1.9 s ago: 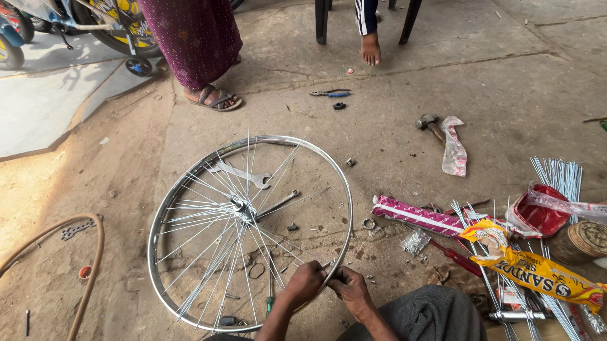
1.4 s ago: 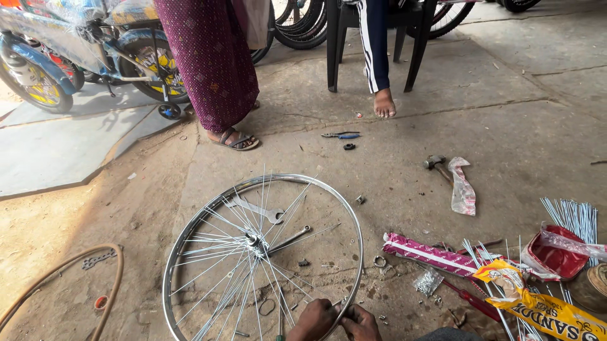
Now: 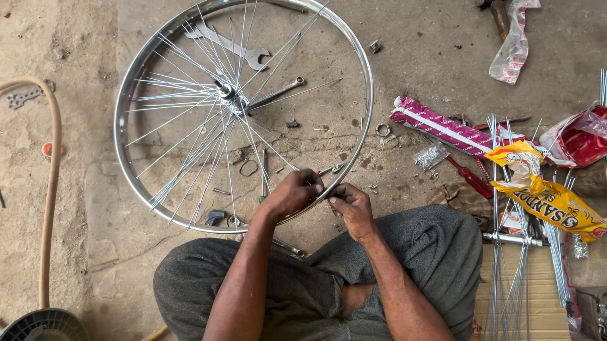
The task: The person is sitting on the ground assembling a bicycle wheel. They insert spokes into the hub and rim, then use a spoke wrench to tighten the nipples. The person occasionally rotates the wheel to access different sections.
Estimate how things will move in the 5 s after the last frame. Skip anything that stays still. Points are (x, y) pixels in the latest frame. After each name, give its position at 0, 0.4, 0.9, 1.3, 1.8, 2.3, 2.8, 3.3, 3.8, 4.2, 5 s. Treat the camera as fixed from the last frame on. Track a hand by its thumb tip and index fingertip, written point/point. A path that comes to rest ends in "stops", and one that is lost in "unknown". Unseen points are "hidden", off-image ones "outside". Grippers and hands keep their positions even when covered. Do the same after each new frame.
silver spoked bicycle wheel: (240, 106) (241, 110) (242, 124) (242, 125) (240, 121) (242, 121) (234, 124) (248, 130) (245, 119) (243, 116) (241, 117)
left hand: (320, 187)/(319, 190) (322, 193)/(320, 197) (320, 200)/(313, 214) (299, 200)/(286, 197) (276, 155)/(267, 154) (277, 156)/(270, 154) (289, 152)/(278, 144) (330, 203)/(329, 208) (332, 194)/(328, 202) (334, 187)/(332, 201) (331, 186)/(330, 199)
right hand: (331, 201)/(329, 198) (331, 204)/(329, 201) (329, 216)/(329, 215) (299, 127)/(302, 111) (279, 139)/(281, 139) (254, 101)/(258, 103) (318, 222)/(316, 213) (367, 203)/(364, 197) (356, 207)/(357, 201) (347, 208)/(348, 201) (338, 209)/(343, 206)

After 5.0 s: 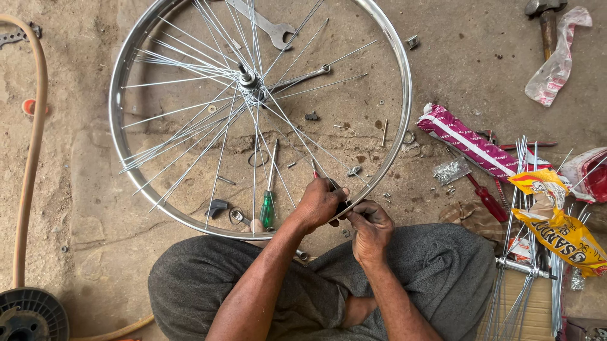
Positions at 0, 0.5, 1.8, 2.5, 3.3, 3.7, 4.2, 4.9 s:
silver spoked bicycle wheel: (256, 99) (259, 100) (258, 103) (259, 105) (260, 104) (260, 100) (263, 101) (270, 104)
left hand: (346, 189)/(342, 201) (349, 191)/(344, 203) (345, 196)/(331, 206) (345, 196)/(334, 203) (352, 201)/(346, 204) (351, 203)/(346, 208) (346, 192)/(330, 202) (314, 214)/(312, 215)
right hand: (350, 212)/(355, 210) (349, 210)/(355, 201) (349, 213)/(350, 206) (353, 210)/(353, 205) (353, 209)/(353, 205) (354, 210)/(353, 205) (350, 206)/(350, 206) (381, 202)/(378, 193)

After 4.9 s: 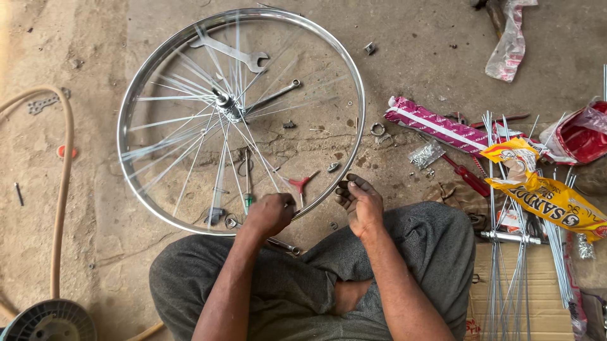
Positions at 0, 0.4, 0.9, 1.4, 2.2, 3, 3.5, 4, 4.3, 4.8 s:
silver spoked bicycle wheel: (237, 115) (232, 122) (234, 118) (227, 118) (230, 109) (229, 119) (234, 119) (252, 116) (256, 120) (250, 116)
left hand: (291, 205)/(292, 208) (296, 189)/(297, 190) (305, 187)/(301, 189) (301, 177)/(302, 184) (306, 180)/(303, 187) (306, 182)/(303, 189) (310, 192)/(298, 197) (320, 203)/(313, 207) (322, 203)/(319, 207) (327, 196)/(318, 208)
right hand: (351, 185)/(348, 178) (338, 191)/(335, 189) (338, 192)/(337, 185) (322, 203)/(324, 197) (316, 205)/(320, 200) (318, 206)/(328, 201) (318, 206)/(324, 198) (323, 219)/(333, 206) (321, 210)/(335, 199) (325, 210)/(334, 198)

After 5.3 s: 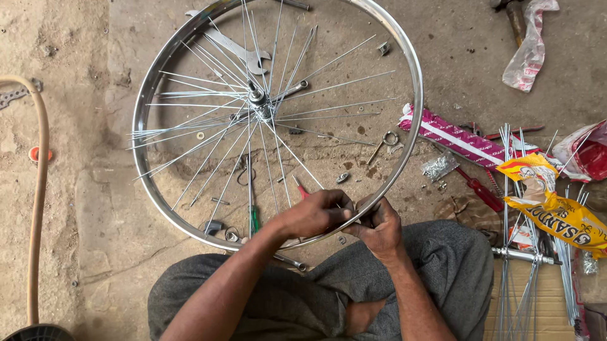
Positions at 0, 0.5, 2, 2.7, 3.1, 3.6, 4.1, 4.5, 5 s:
left hand: (357, 216)/(349, 222) (352, 207)/(337, 219) (328, 219)/(325, 222) (313, 226)/(312, 224) (304, 170)/(301, 174) (297, 157)/(294, 159) (296, 158)/(293, 162) (295, 148)/(297, 160) (303, 170)/(301, 162)
right hand: (347, 229)/(356, 212) (346, 223)/(356, 210) (336, 225)/(340, 221) (353, 213)/(356, 208) (349, 121)/(344, 110) (307, 128)/(302, 131) (302, 95)/(303, 89) (351, 163)/(345, 170) (330, 208)/(337, 188)

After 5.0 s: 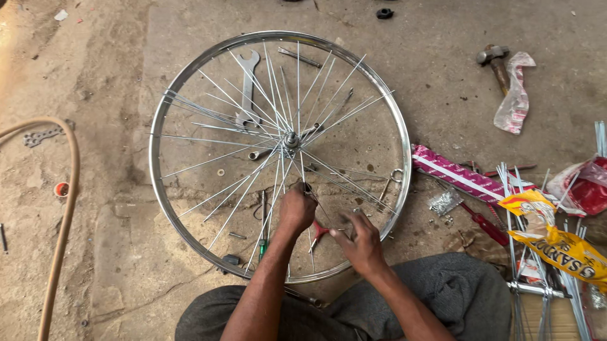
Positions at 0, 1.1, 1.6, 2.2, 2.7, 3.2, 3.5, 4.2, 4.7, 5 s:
silver spoked bicycle wheel: (286, 150) (277, 150) (274, 145) (264, 149) (270, 149) (266, 160) (263, 154) stops
left hand: (310, 199)/(308, 192) (329, 255)/(321, 262) (338, 231)/(333, 233) (340, 233)/(334, 232) (340, 241)/(335, 243) (233, 75)/(235, 69) (214, 51)/(211, 39) (218, 49)/(216, 47) (216, 43)/(221, 35) (221, 45)/(222, 43)
right hand: (336, 235)/(343, 216) (337, 238)/(343, 227) (395, 231)/(391, 224) (387, 216)/(379, 218) (322, 218)/(322, 226) (311, 233)/(314, 233) (306, 236)/(310, 239) (308, 236)/(313, 242) (311, 239)/(316, 246) (312, 242)/(319, 248)

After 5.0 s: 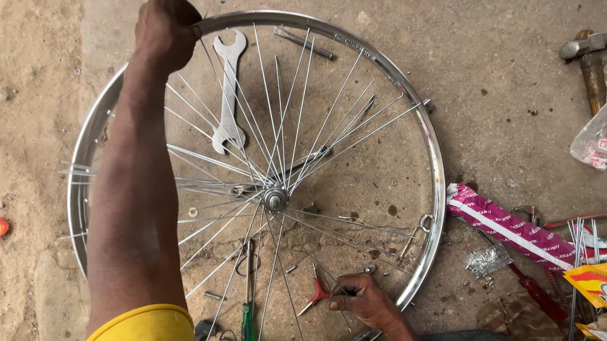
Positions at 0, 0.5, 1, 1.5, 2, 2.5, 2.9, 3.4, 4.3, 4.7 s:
silver spoked bicycle wheel: (267, 197) (274, 183) (275, 217) (276, 207) (281, 262) (257, 243) (256, 242) (264, 243) (266, 237) (261, 214)
left hand: (199, 26)/(199, 21) (258, 197)/(254, 192) (338, 294)/(332, 292) (362, 324)/(357, 332) outside outside outside/(357, 336) outside/(361, 328) outside outside
right hand: (331, 305)/(338, 307) (325, 294)/(334, 286) (340, 311)/(350, 298) (369, 291)/(370, 279) outside outside outside outside outside outside

